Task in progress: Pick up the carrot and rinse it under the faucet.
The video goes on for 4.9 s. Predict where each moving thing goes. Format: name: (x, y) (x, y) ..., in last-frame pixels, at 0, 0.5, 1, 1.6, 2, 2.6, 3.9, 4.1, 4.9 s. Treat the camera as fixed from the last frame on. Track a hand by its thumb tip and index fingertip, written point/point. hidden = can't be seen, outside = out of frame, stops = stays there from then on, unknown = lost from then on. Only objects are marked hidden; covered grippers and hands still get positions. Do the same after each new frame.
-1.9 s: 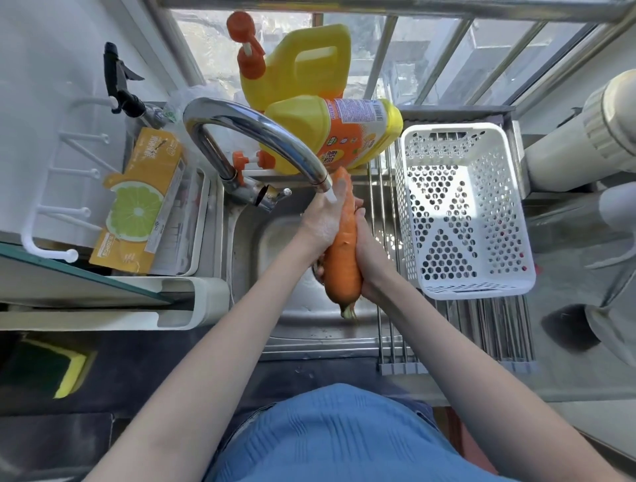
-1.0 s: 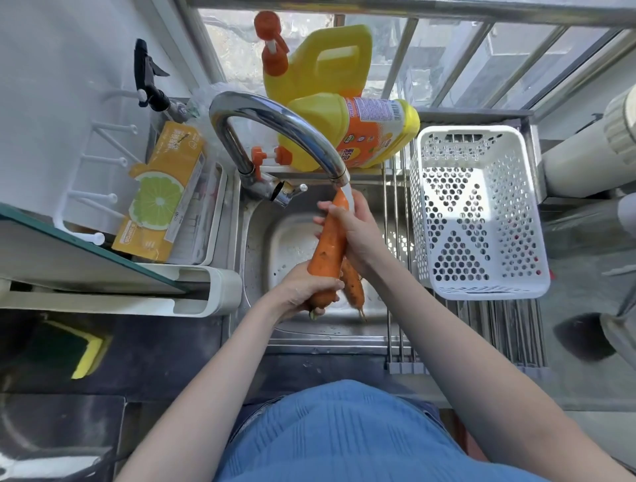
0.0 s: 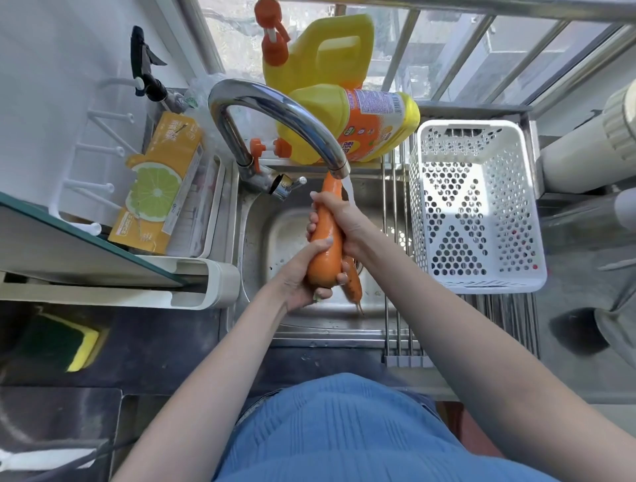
orange carrot with green stem stub: (327, 237) (345, 235) (355, 218) (347, 208) (360, 215) (347, 221) (328, 241) (330, 232) (333, 244)
left hand: (343, 243)/(348, 257) (340, 219)/(348, 250) (352, 247)/(331, 234) (359, 222)/(364, 203) (372, 152)/(370, 199) (364, 197)/(365, 208) (341, 264)/(336, 258) (334, 267)/(322, 231) (353, 227)/(359, 228)
right hand: (309, 196)/(316, 208) (346, 199)/(345, 206) (364, 192)/(361, 211) (337, 205)/(335, 217) (345, 215)/(338, 217) (345, 229)/(340, 220) (340, 180)/(338, 189) (348, 183)/(345, 187) (330, 162)/(326, 179)

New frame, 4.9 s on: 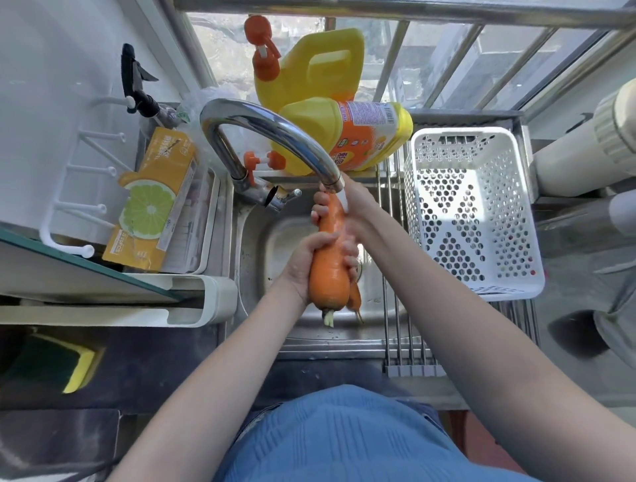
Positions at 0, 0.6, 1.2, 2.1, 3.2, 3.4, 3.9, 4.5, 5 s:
orange carrot with green stem stub: (330, 256) (330, 234) (335, 239) (319, 246) (346, 218) (338, 228) (333, 230) (341, 231) (348, 228)
left hand: (349, 241)/(355, 240) (336, 242)/(324, 232) (351, 262)/(338, 254) unknown
right hand: (325, 174)/(321, 191) (337, 190)/(333, 196) (341, 175)/(337, 189) (327, 182)/(316, 194) (332, 192)/(345, 192) (349, 164)/(335, 186) (342, 213)/(330, 214) (347, 217)/(343, 213) (336, 233)/(356, 241)

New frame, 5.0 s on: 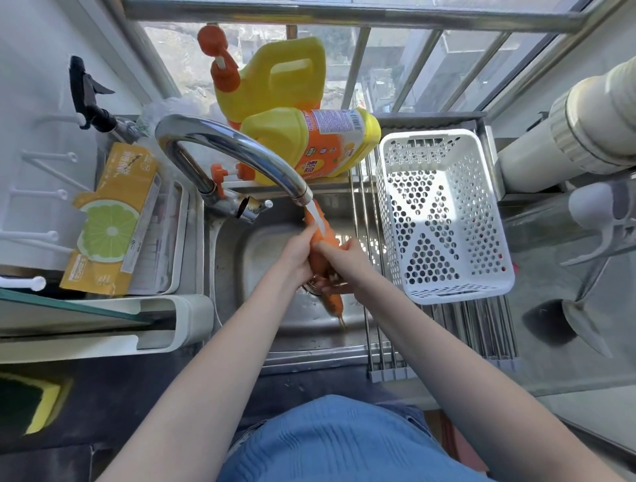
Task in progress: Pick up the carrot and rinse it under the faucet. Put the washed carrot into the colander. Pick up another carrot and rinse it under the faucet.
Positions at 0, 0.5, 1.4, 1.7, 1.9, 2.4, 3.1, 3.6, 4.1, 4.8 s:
orange carrot with green stem stub: (320, 238) (321, 247) (420, 211) (411, 220) stops
thick orange carrot with dark spots: (332, 298) (332, 298) (332, 298) (332, 298) (332, 298) (312, 263) (295, 263) (291, 262) (274, 278) (270, 275)
left hand: (321, 222)/(334, 232) (304, 191)/(316, 196) (311, 236)/(316, 242) (318, 241)/(324, 249) (294, 252)/(300, 257) (272, 271)/(274, 272) (266, 256)/(268, 271) (288, 258)/(301, 276) (314, 276)/(319, 270) (321, 272)/(314, 263)
right hand: (311, 243)/(332, 249) (315, 258)/(325, 259) (406, 234)/(440, 218) (403, 217)/(402, 216) (321, 256)/(324, 248) (323, 285)/(336, 268) (301, 263)/(321, 250) (312, 215)/(314, 223) (288, 200)/(288, 212) (287, 202)/(294, 210)

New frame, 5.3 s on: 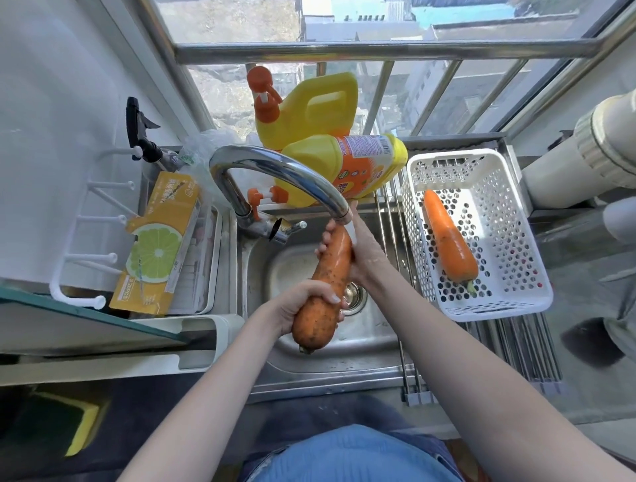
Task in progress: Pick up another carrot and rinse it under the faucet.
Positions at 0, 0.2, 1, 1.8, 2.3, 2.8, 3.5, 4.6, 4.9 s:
thick orange carrot with dark spots: (326, 287) (321, 289) (316, 300) (329, 286) (339, 277) (340, 288) (341, 284) (337, 280) (334, 277)
left hand: (340, 306)/(345, 297) (339, 315)/(337, 296) (334, 323)/(326, 307) (350, 300)/(350, 288) (358, 286)/(346, 276) (361, 303)/(365, 295) (358, 299)/(358, 291) (352, 290)/(353, 281) (348, 278)/(357, 277)
right hand: (347, 201)/(324, 227) (354, 208)/(313, 229) (332, 238)/(328, 235) (323, 219)/(325, 232) (329, 225)/(336, 233) (346, 210)/(348, 226) (337, 225)/(328, 244) (322, 231)/(331, 230) (333, 205)/(327, 214)

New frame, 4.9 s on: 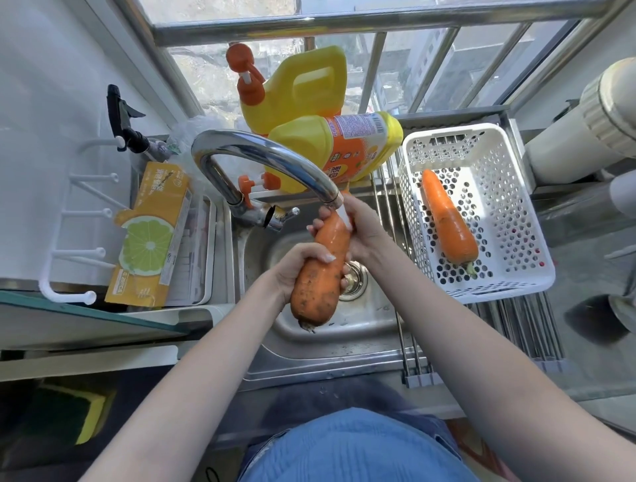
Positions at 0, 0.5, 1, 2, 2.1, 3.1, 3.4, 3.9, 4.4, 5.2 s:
thick orange carrot with dark spots: (324, 264) (330, 253) (336, 242) (331, 237) (331, 234) (338, 258) (331, 258) (330, 275) (333, 260) (339, 260)
left hand: (342, 265)/(353, 263) (344, 275)/(340, 268) (332, 264)/(319, 253) (342, 256)/(336, 256) (331, 254)/(322, 252) (357, 282)/(340, 273) (339, 284)/(315, 265) (349, 309)/(343, 287) (346, 293)/(330, 270) (333, 291)/(317, 266)
right hand: (325, 190)/(320, 199) (357, 179)/(336, 199) (319, 235)/(332, 233) (312, 225)/(336, 215) (314, 226)/(341, 215) (332, 219)/(335, 222) (337, 215)/(351, 212) (331, 196)/(329, 217) (384, 215)/(326, 216) (349, 219)/(354, 233)

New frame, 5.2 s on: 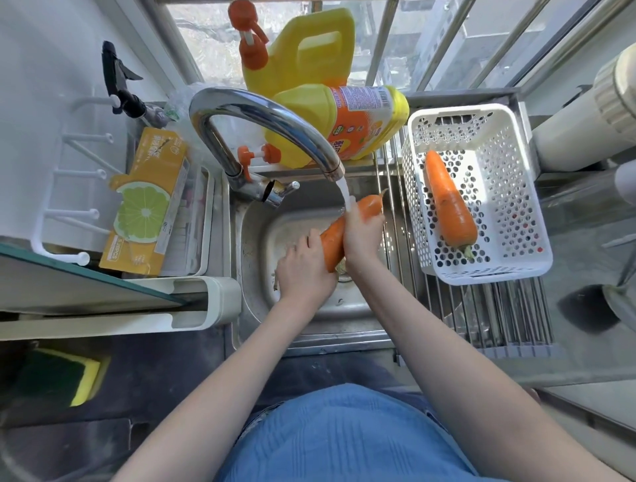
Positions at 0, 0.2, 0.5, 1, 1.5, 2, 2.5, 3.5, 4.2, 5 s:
thick orange carrot with dark spots: (337, 238) (335, 249) (335, 241) (337, 240) (336, 246) (330, 249) (336, 241) (328, 249) (332, 232) (331, 236)
left hand: (329, 269)/(315, 243) (356, 268)/(345, 255) (355, 265)/(344, 250) (356, 267)/(339, 245) (356, 272)/(341, 252) (349, 276)/(334, 252) (357, 267)/(338, 245) (351, 270)/(337, 254) (350, 254)/(337, 235) (350, 258)/(331, 238)
right hand: (349, 197)/(354, 212) (351, 182)/(338, 212) (350, 182)/(336, 189) (365, 175)/(332, 203) (335, 216)/(338, 192) (328, 234)/(338, 197) (346, 216)/(339, 194) (330, 207)/(333, 198) (340, 204)/(337, 183) (334, 194)/(333, 197)

